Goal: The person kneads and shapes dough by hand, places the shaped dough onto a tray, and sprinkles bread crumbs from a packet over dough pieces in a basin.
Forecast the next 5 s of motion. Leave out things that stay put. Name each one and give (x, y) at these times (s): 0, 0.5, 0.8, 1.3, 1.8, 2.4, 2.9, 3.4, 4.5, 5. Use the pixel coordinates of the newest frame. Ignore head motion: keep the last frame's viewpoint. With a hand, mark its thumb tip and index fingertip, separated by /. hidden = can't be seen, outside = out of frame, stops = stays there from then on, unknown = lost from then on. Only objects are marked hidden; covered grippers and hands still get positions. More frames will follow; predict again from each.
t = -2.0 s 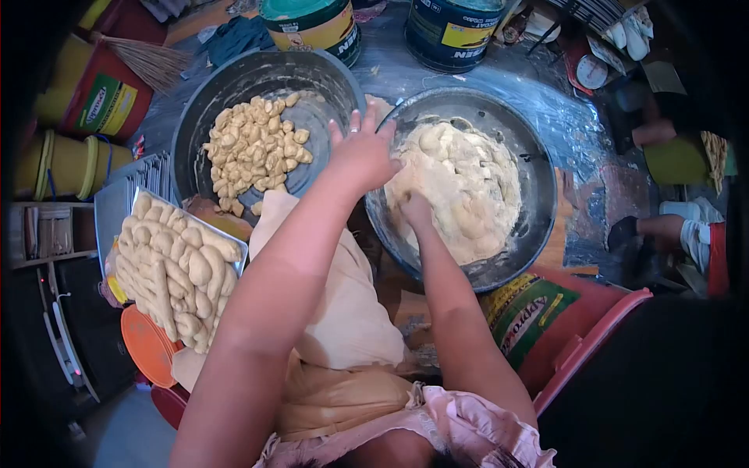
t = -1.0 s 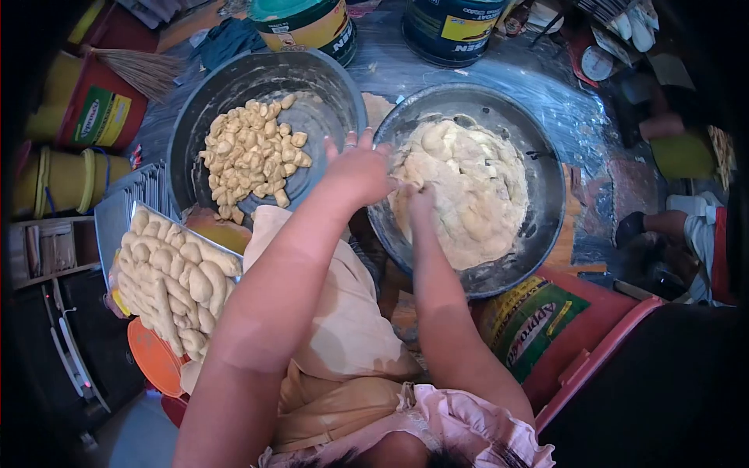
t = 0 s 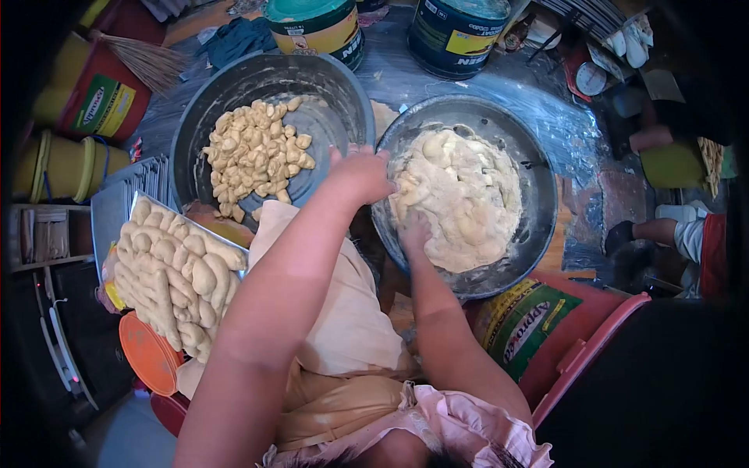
long dough rope: (414, 211) (441, 217) (450, 206) (451, 215) (476, 162) (418, 205) (413, 216) (412, 206) (422, 211) (410, 187)
right hand: (404, 223)/(418, 208) (453, 210)/(449, 208) (455, 195)/(468, 190) (459, 232)/(465, 225) (503, 179)/(500, 166) (398, 235)/(413, 217) (395, 234)/(402, 235) (395, 209)/(402, 213) (427, 240)/(427, 237) (407, 187)/(413, 178)

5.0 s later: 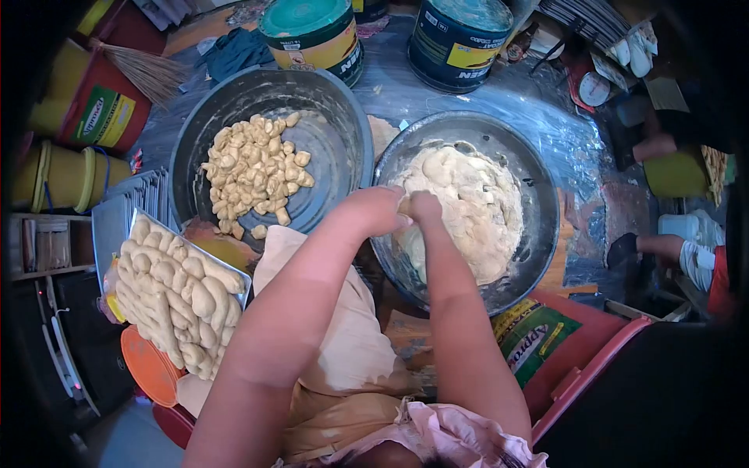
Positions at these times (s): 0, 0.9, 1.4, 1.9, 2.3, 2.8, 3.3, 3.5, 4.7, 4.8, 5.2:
long dough rope: (408, 211) (422, 213) (437, 224) (430, 232) (432, 239) (464, 243) (301, 152) (182, 303) (127, 422) (128, 408) (116, 341)
left hand: (405, 221)/(396, 190) (400, 222)/(391, 191) (399, 222)/(391, 192) (397, 227)/(388, 194) (399, 239)/(392, 213) (483, 261)/(469, 273) unknown
right hand: (407, 207)/(413, 197) (439, 204)/(435, 209) (466, 230)/(474, 219) (442, 248)/(457, 233) (465, 234)/(467, 222) (491, 277)/(509, 209) (438, 242)/(433, 247) (393, 207)/(381, 208) (142, 344)/(128, 326) (154, 354)/(137, 336) (106, 327)/(109, 308)

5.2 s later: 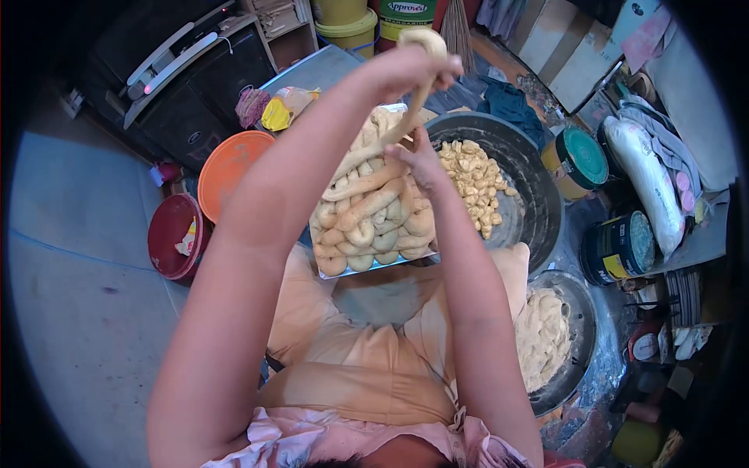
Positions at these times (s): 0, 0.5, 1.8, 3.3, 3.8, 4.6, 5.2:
long dough rope: (377, 152) (369, 160) (374, 170) stops
long dough rope: hidden hidden hidden (519, 321) (519, 318) (544, 348) (536, 323)
left hand: (460, 64)/(459, 76) (345, 156)/(341, 144) (570, 260)/(587, 224) (552, 321)/(553, 302) (546, 313)/(545, 296) stops
right hand: (391, 137)/(394, 131) (411, 151)/(414, 140) (548, 233)/(561, 220) (512, 310)/(512, 307) (512, 309)/(514, 306) (554, 387)/(555, 378) (513, 337)/(526, 335)

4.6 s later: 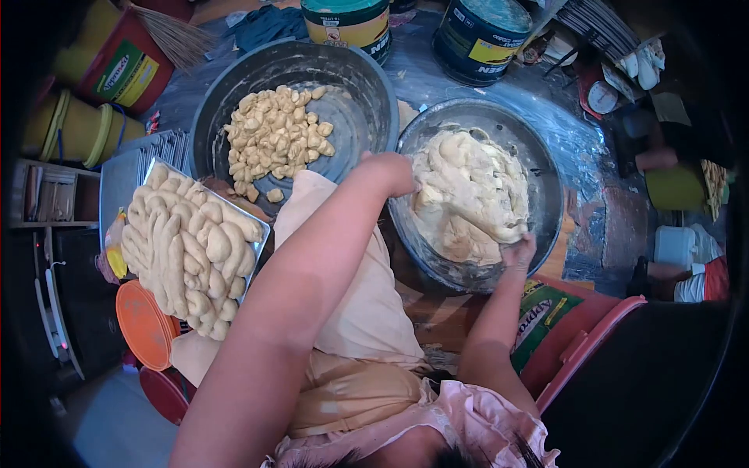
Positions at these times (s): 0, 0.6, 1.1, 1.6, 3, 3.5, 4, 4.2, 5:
long dough rope: (466, 213) (443, 186) (440, 182) (441, 186) (429, 194) (426, 199) (450, 133) (402, 133) (126, 327)
left hand: (417, 189)/(403, 170) (417, 190)/(402, 170) (420, 191)/(406, 172) (418, 192)/(404, 173) (415, 192)/(404, 173) (408, 198)/(403, 174) (468, 135)/(458, 128) (310, 58)/(327, 62) (91, 393)/(88, 382)
right hand: (526, 233)/(519, 221) (445, 209)/(459, 194) (441, 218)/(452, 206) (443, 214)/(452, 208) (442, 235)/(449, 226) (440, 249)/(439, 245) (448, 164)/(473, 136) (397, 207)/(403, 202) (127, 217)/(120, 218)

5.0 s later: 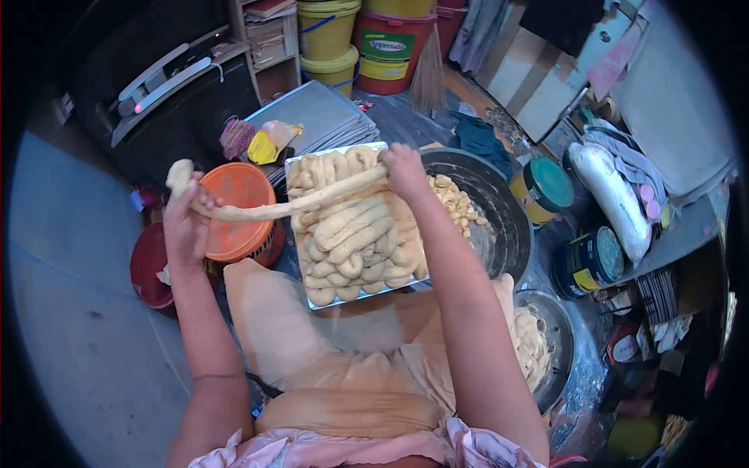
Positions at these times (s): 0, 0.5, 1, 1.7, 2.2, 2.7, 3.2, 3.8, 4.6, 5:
long dough rope: (287, 207) (350, 184) (346, 188) (339, 183) stops
long dough rope: hidden hidden hidden hidden (500, 361) (493, 370) (492, 372) (498, 368) (510, 349) (527, 346)
left hand: (190, 183)/(200, 173) (371, 159)/(370, 134) (312, 209)/(313, 197) (445, 204)/(432, 167) (527, 344)/(532, 326) (523, 348)/(522, 335) (525, 350)/(523, 339) (525, 346)/(524, 335) stops
right hand: (392, 168)/(384, 159) (387, 168)/(395, 141) (378, 164)/(385, 167) (476, 284)/(471, 260) (499, 369)/(504, 368) (492, 379)/(508, 378) (494, 379)/(503, 377) (512, 380)/(510, 381) (505, 355)/(504, 355) (521, 360)/(519, 357)

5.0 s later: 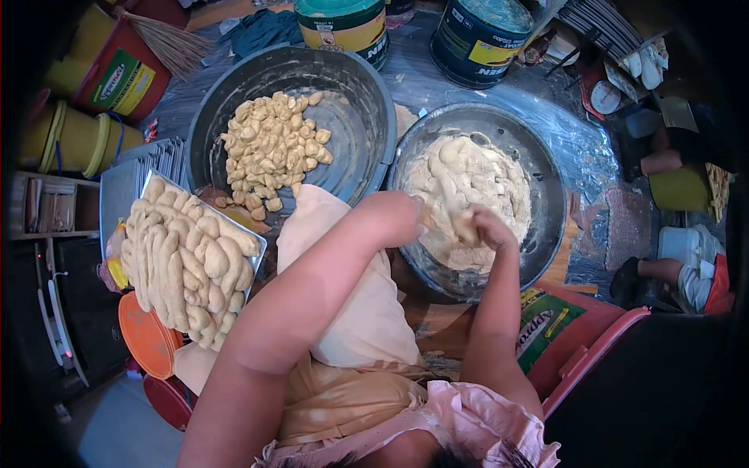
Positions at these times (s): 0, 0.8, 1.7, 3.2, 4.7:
long dough rope: (452, 211) (449, 166) (430, 188) (426, 200) (429, 214)
left hand: (421, 233)/(413, 213) (423, 228)/(413, 209) (428, 231)/(419, 211) (432, 231)/(422, 208) (437, 237)/(427, 212)
right hand: (468, 219)/(463, 215) (451, 142)/(450, 141) (425, 179)/(442, 177) (417, 220)/(419, 202) (406, 221)/(408, 218)

